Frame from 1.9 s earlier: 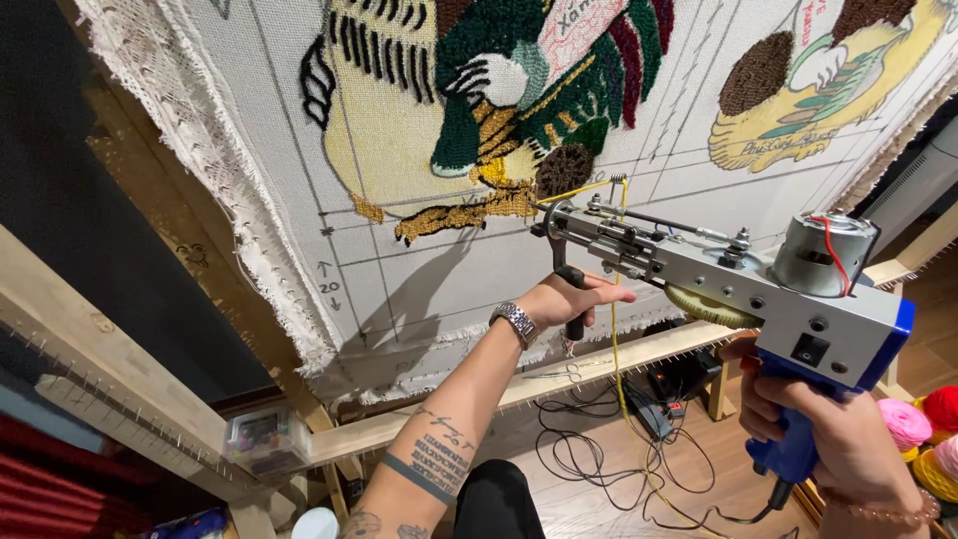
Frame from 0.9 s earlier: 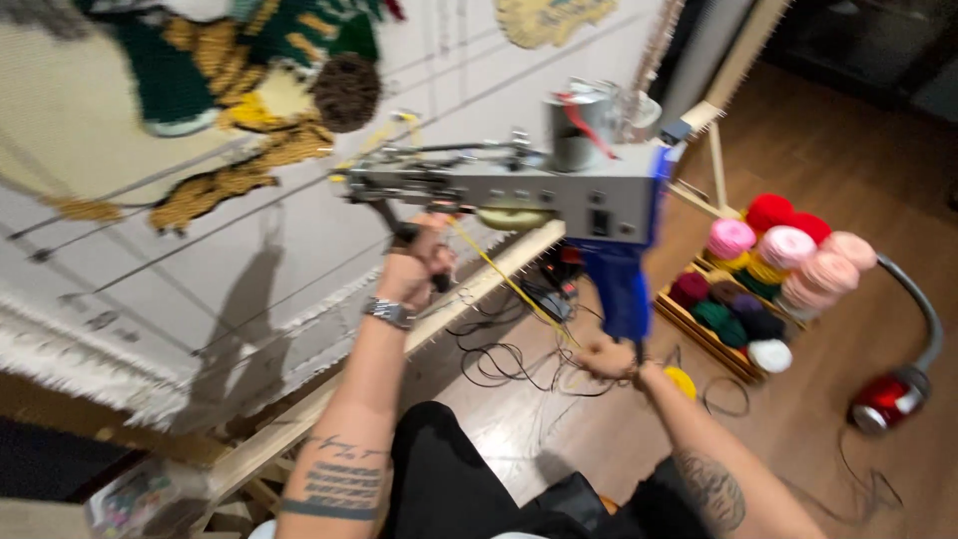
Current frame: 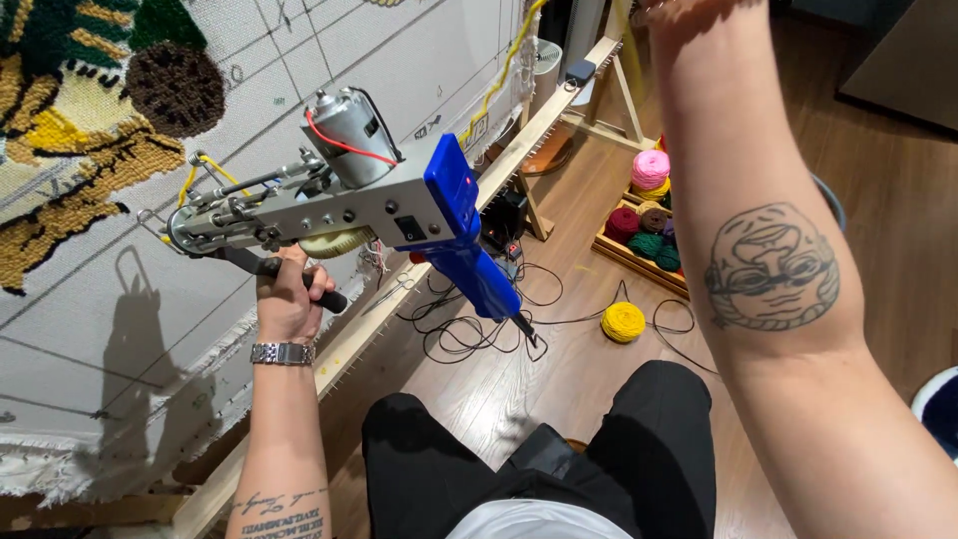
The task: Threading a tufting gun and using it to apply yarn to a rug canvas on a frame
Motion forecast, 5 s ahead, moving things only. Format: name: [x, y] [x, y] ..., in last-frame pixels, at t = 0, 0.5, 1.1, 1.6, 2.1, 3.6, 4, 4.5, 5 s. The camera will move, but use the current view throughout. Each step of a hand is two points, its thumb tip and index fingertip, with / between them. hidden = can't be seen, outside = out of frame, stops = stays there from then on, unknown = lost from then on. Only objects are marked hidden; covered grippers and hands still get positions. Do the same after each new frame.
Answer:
blue and silver tufting gun: [367, 214] [393, 221] [393, 169] [397, 166] [393, 153] [279, 145] [263, 134] [273, 118] [306, 116]
yellow yarn strand: [501, 78] [402, 287] [354, 307] [353, 303] [345, 286] [289, 265] [272, 239] [308, 240] [272, 258]
left hand: [300, 246]/[299, 252] [303, 247]/[303, 255] [290, 230]/[299, 230] [301, 227]/[307, 226] [288, 199]/[288, 199] [203, 156]/[213, 170] [189, 148]/[193, 173] [184, 126]/[167, 155] [205, 163]/[208, 171]
right hand: outside [490, 186]/[485, 173] [409, 223]/[423, 229] [416, 229]/[431, 237] [391, 234]/[407, 248] [239, 233]/[263, 255] [232, 228]/[257, 249] [253, 211]/[246, 192] [320, 213]/[313, 189]

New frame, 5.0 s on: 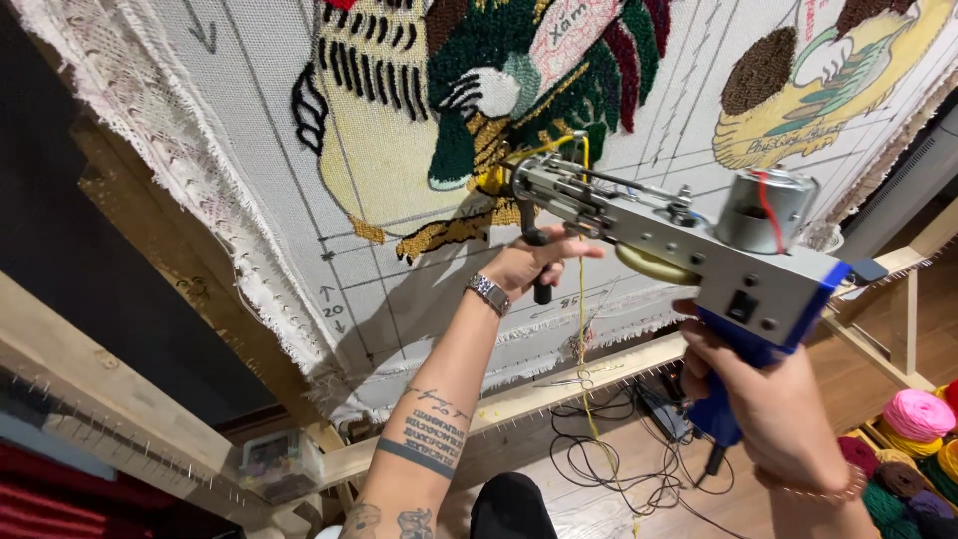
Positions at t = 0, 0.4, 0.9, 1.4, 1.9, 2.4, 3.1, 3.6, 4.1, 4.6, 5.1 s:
blue and silver tufting gun: [698, 255] [783, 289] [776, 300] [733, 283] [733, 284] [733, 285] [656, 255] [621, 250] [634, 229] [661, 238] [779, 283]
yellow yarn strand: [581, 329] [629, 343] [611, 349] [600, 349] [600, 346] [603, 344] [576, 329] [564, 315] [575, 300] [580, 303] [622, 339]
left hand: [582, 246]/[574, 249] [634, 271]/[644, 276] [634, 286]/[636, 288] [613, 278]/[624, 276] [611, 279]/[621, 277] [607, 279]/[619, 277] [580, 244]/[577, 251] [558, 233]/[550, 244] [558, 220]/[565, 220] [576, 230]/[575, 232] [633, 254]/[644, 266]
right hand: [691, 334]/[682, 310] [766, 371]/[752, 358] [763, 379]/[748, 358] [734, 361]/[713, 334] [731, 361]/[714, 334] [729, 360]/[718, 333] [655, 335]/[652, 309] [607, 314]/[610, 317] [624, 297]/[618, 292] [646, 303]/[640, 290] [762, 369]/[745, 337]

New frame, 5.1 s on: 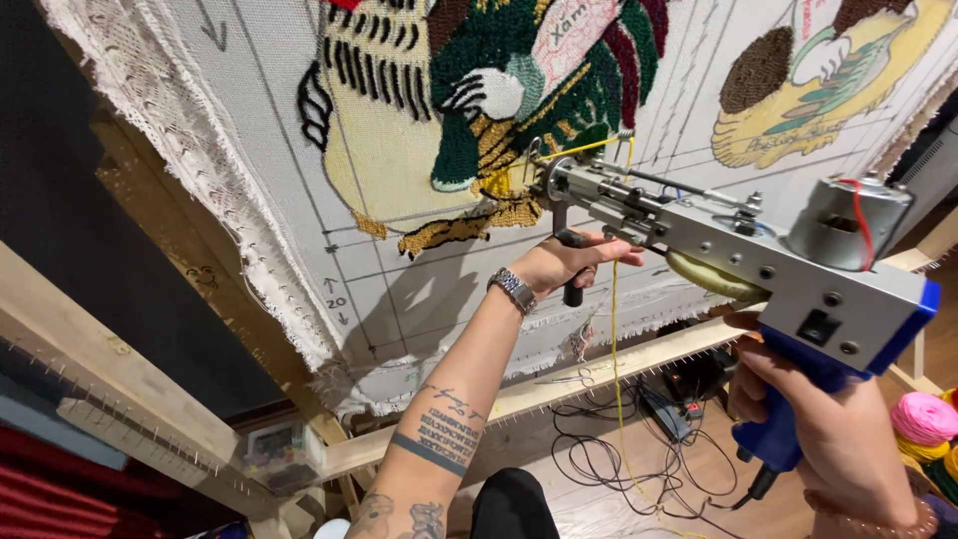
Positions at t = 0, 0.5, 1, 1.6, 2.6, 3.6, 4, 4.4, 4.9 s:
blue and silver tufting gun: [763, 273] [743, 285] [706, 278] [644, 257] [661, 248] [777, 301] [762, 300] stops
yellow yarn strand: [614, 329] [611, 345] [594, 345] [575, 325] [575, 321] [632, 322] [616, 323] stops
left hand: [625, 246]/[637, 259] [620, 269]/[630, 278] [605, 273]/[615, 276] [574, 245]/[571, 252] [577, 239]/[583, 244] [513, 195]/[525, 191] [536, 238]/[539, 238] [499, 185]/[493, 175] [493, 194]/[489, 187]
right hand: [744, 355]/[730, 324] [732, 365]/[716, 340] [698, 353]/[682, 329] [639, 332]/[640, 308] [650, 316]/[646, 296] [760, 377]/[739, 343] [747, 376]/[726, 341] [749, 377]/[733, 340] [749, 381]/[731, 351]

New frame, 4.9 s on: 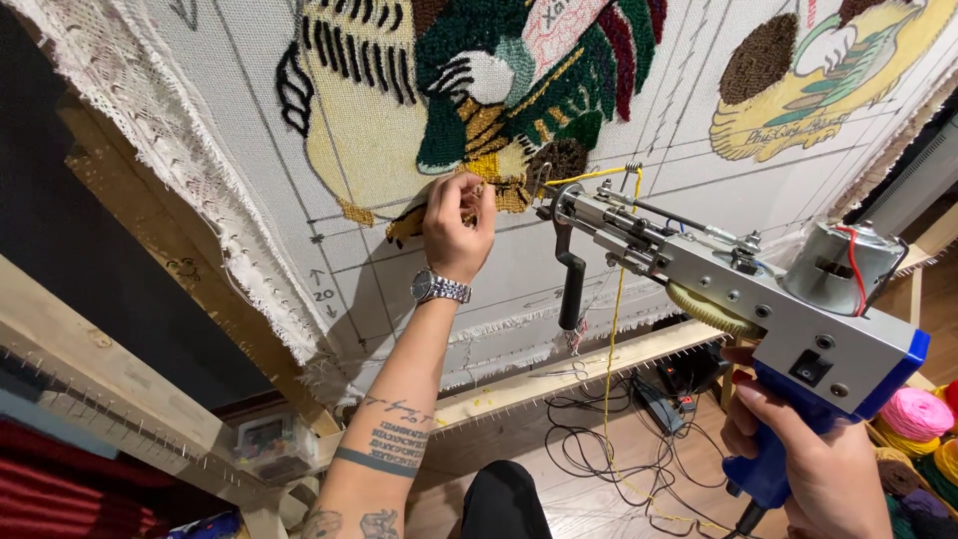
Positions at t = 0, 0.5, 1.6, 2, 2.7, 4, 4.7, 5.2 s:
blue and silver tufting gun: [757, 308] [758, 312] [696, 274] [681, 266] [639, 245] [610, 220] [697, 255] [833, 282]
yellow yarn strand: [612, 329] [610, 333] [586, 335] [582, 333] [549, 317] [565, 295] [606, 314] [655, 345]
left hand: [483, 188]/[479, 182] [490, 168]/[490, 163] [584, 270]/[582, 256] [583, 259]/[579, 252] [560, 247]/[553, 253] [549, 213]/[548, 208] [591, 251]/[609, 246] [665, 283]/[675, 273]
right hand: [743, 386]/[725, 354] [743, 389]/[726, 357] [684, 350]/[671, 317] [668, 337]/[656, 313] [623, 313]/[612, 292] [584, 284]/[588, 275] [683, 331]/[672, 300] [816, 381]/[792, 366]

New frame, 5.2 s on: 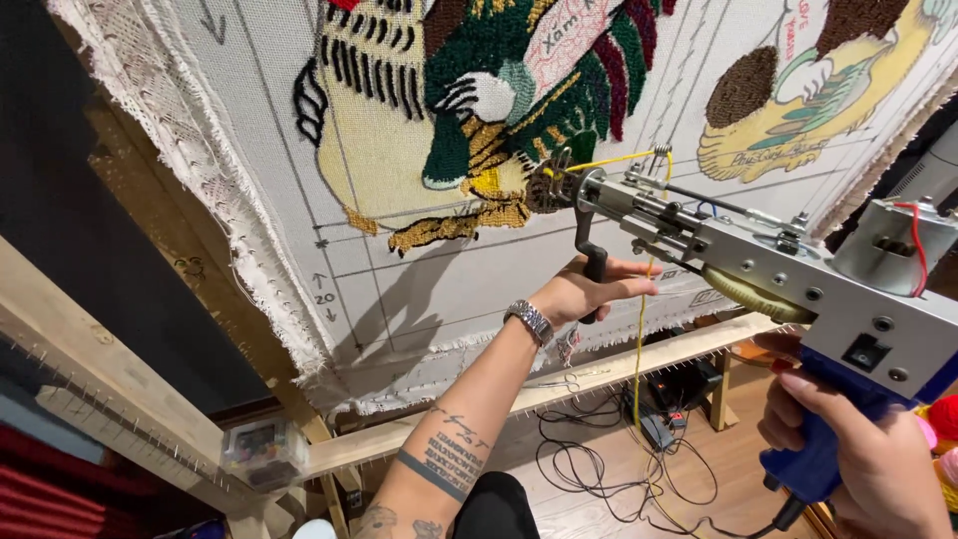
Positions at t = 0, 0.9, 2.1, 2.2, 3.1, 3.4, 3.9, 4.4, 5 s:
blue and silver tufting gun: [801, 284] [730, 308] [634, 292] [635, 292] [702, 309] [721, 314] [724, 313] [738, 306] [698, 269]
yellow yarn strand: [639, 344] [624, 374] [806, 315] [789, 353] [552, 406] [564, 398] [567, 398] [566, 388] [562, 358]
left hand: [649, 285]/[659, 277] [601, 304]/[611, 311] [561, 315]/[566, 313] [561, 315]/[565, 312] [574, 318]/[579, 324] [586, 327]/[587, 329] [585, 315]/[591, 318] [600, 315]/[595, 308] [585, 255]/[585, 265]
right hand: [785, 375]/[764, 363] [651, 452]/[667, 468] unknown

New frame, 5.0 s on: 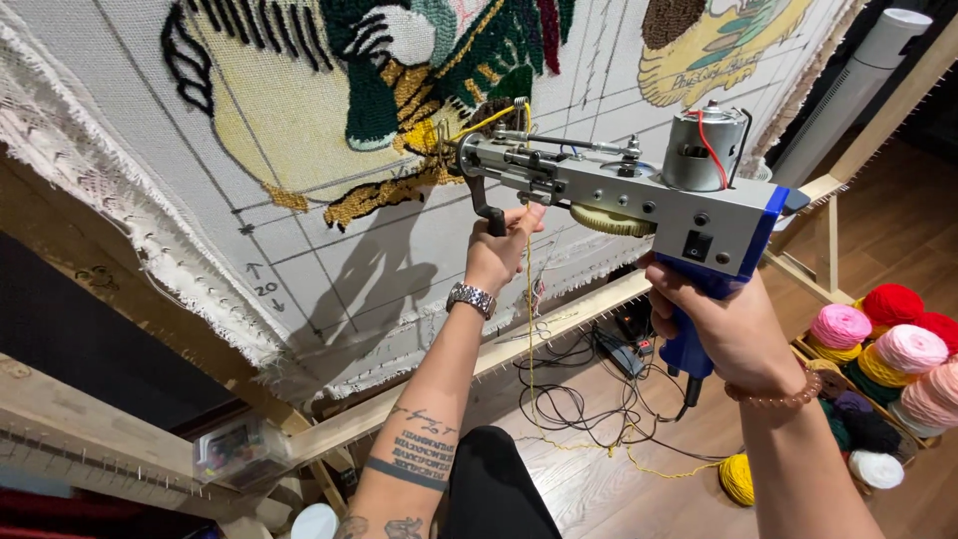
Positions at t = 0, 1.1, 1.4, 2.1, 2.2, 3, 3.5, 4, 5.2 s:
blue and silver tufting gun: [653, 205] [561, 198] [547, 210] [544, 197] [544, 192] [564, 164] [627, 179] [694, 204] [583, 184]
yellow yarn strand: [530, 314] [497, 292] [487, 279] [475, 266] [479, 264] [489, 247] [527, 259] [554, 281] [514, 273]
left hand: [539, 205]/[541, 216] [499, 191]/[501, 199] [486, 197]/[485, 196] [482, 181]/[484, 184] [482, 177]/[483, 181] [490, 159]/[491, 168] [525, 184]/[535, 191] [567, 208]/[572, 215] [516, 187]/[523, 197]
right hand: [651, 275]/[654, 268] [548, 247]/[563, 286] [527, 256]/[539, 283] [522, 252]/[537, 251] [526, 252]/[535, 244] [551, 229]/[549, 217] [617, 248]/[610, 233] [686, 273]/[687, 263] [576, 252]/[574, 234]

